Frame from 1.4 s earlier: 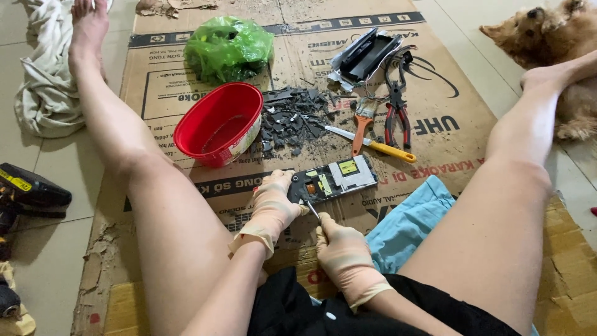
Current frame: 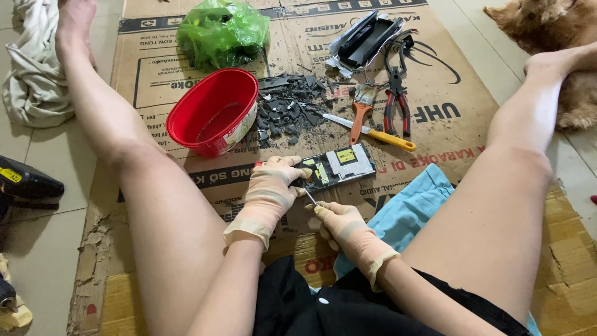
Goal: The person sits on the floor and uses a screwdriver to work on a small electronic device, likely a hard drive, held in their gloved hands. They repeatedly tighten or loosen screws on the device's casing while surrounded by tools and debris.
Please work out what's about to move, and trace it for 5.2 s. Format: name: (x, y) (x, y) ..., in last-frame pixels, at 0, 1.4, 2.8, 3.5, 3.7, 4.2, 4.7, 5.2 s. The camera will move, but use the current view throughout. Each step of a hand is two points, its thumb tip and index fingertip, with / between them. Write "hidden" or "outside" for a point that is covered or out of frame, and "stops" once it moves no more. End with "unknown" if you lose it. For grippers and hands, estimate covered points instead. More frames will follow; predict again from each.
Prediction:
left hand: (302, 188)/(306, 178) (301, 190)/(301, 180) (285, 160)/(272, 131) (295, 174)/(285, 161) (294, 174)/(285, 161) (296, 179)/(285, 159) (295, 198)/(287, 159) (292, 200)/(286, 159)
right hand: (316, 208)/(314, 207) (316, 207)/(313, 206) (323, 199)/(323, 198) (317, 199)/(315, 202) (317, 201)/(316, 203) (317, 201)/(315, 204) (317, 215)/(319, 207) (320, 211)/(322, 202)

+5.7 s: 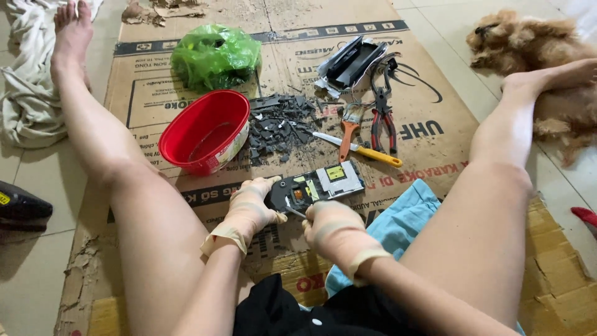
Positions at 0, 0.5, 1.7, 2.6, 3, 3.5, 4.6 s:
left hand: (284, 221)/(277, 177) (285, 220)/(276, 173) (287, 204)/(273, 169) (288, 193)/(280, 176) (289, 196)/(283, 190) stops

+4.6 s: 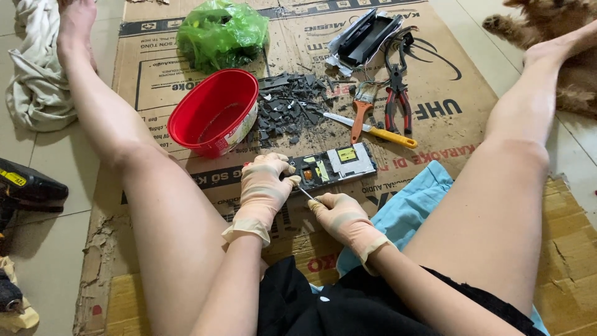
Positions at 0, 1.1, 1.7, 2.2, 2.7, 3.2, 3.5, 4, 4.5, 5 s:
left hand: (295, 179)/(291, 175) (290, 177)/(291, 177) (289, 177)/(289, 178) (291, 177)/(290, 178) (291, 177)/(291, 178) (288, 163)/(288, 163) (283, 157)/(281, 162) (284, 129)/(284, 119) (280, 179)/(269, 157) (290, 187)/(284, 165)

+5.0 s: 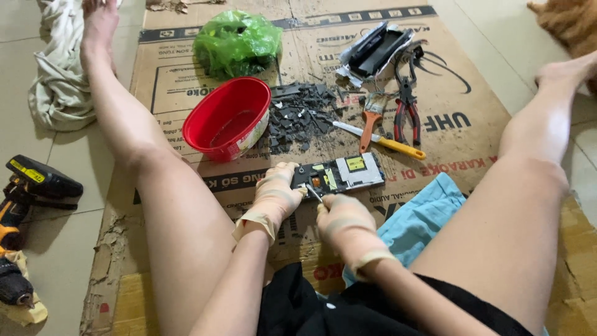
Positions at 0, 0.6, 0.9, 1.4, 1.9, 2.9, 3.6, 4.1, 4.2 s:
left hand: (302, 189)/(296, 167) (305, 190)/(298, 168) (305, 189)/(297, 167) (306, 189)/(298, 168) (305, 188)/(298, 168) (300, 168)/(298, 171) (304, 194)/(284, 153) (308, 204)/(293, 167) (308, 204)/(292, 167)
right hand: (321, 206)/(319, 202) (321, 212)/(319, 202) (323, 212)/(326, 196) (315, 206)/(315, 203) (318, 200)/(313, 205) (318, 204)/(324, 211) (328, 210)/(333, 213) (328, 205)/(340, 208) (327, 205)/(339, 209)

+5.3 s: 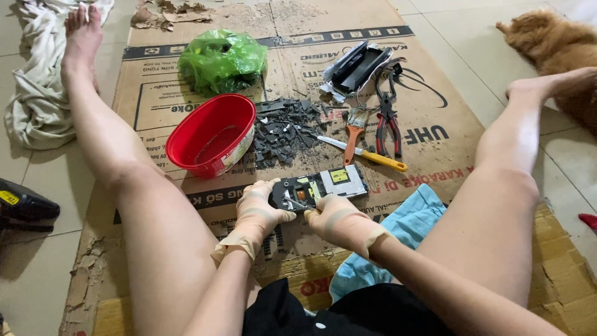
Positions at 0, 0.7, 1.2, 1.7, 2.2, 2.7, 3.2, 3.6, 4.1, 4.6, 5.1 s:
screwdriver with metal shaft: (306, 208) (304, 213) (301, 217) (300, 218) (300, 216) (312, 208) (302, 201) (300, 207) (300, 204) (296, 198) (311, 205)
left hand: (294, 220)/(277, 181) (292, 219)/(277, 180) (294, 220)/(278, 180) (294, 218)/(279, 180) (285, 212)/(278, 178) (289, 213)/(278, 180) (291, 212)/(279, 178) (293, 211)/(279, 178) (293, 212)/(279, 181) (292, 213)/(277, 181) (296, 186)/(280, 177)
right hand: (308, 213)/(315, 220) (303, 221)/(313, 223) (305, 239)/(317, 231) (298, 228)/(310, 232) (315, 232)/(319, 223) (316, 218)/(321, 225) (310, 209)/(316, 225) (296, 219)/(308, 224) (307, 227)/(317, 220) (302, 210)/(311, 229) (305, 213)/(315, 215)

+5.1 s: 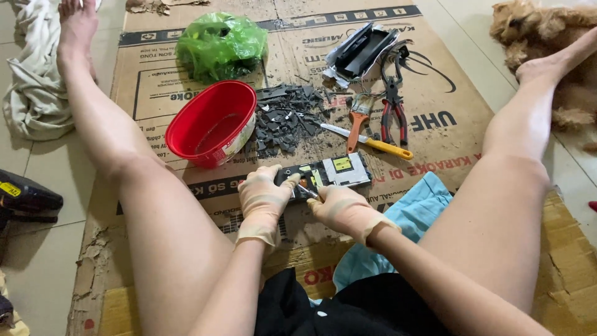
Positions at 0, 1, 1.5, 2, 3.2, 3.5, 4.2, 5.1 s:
left hand: (297, 176)/(281, 167) (288, 173)/(282, 166) (286, 172)/(281, 168) (285, 173)/(282, 167) (277, 160)/(275, 168) (273, 160)/(272, 159) (294, 181)/(285, 165) (290, 188)/(288, 176)
right hand: (307, 203)/(317, 205) (309, 212)/(319, 217) (308, 211)/(319, 218) (307, 212)/(319, 219) (308, 211)/(321, 218) (322, 200)/(332, 209) (321, 196)/(329, 200) (310, 209)/(326, 211)

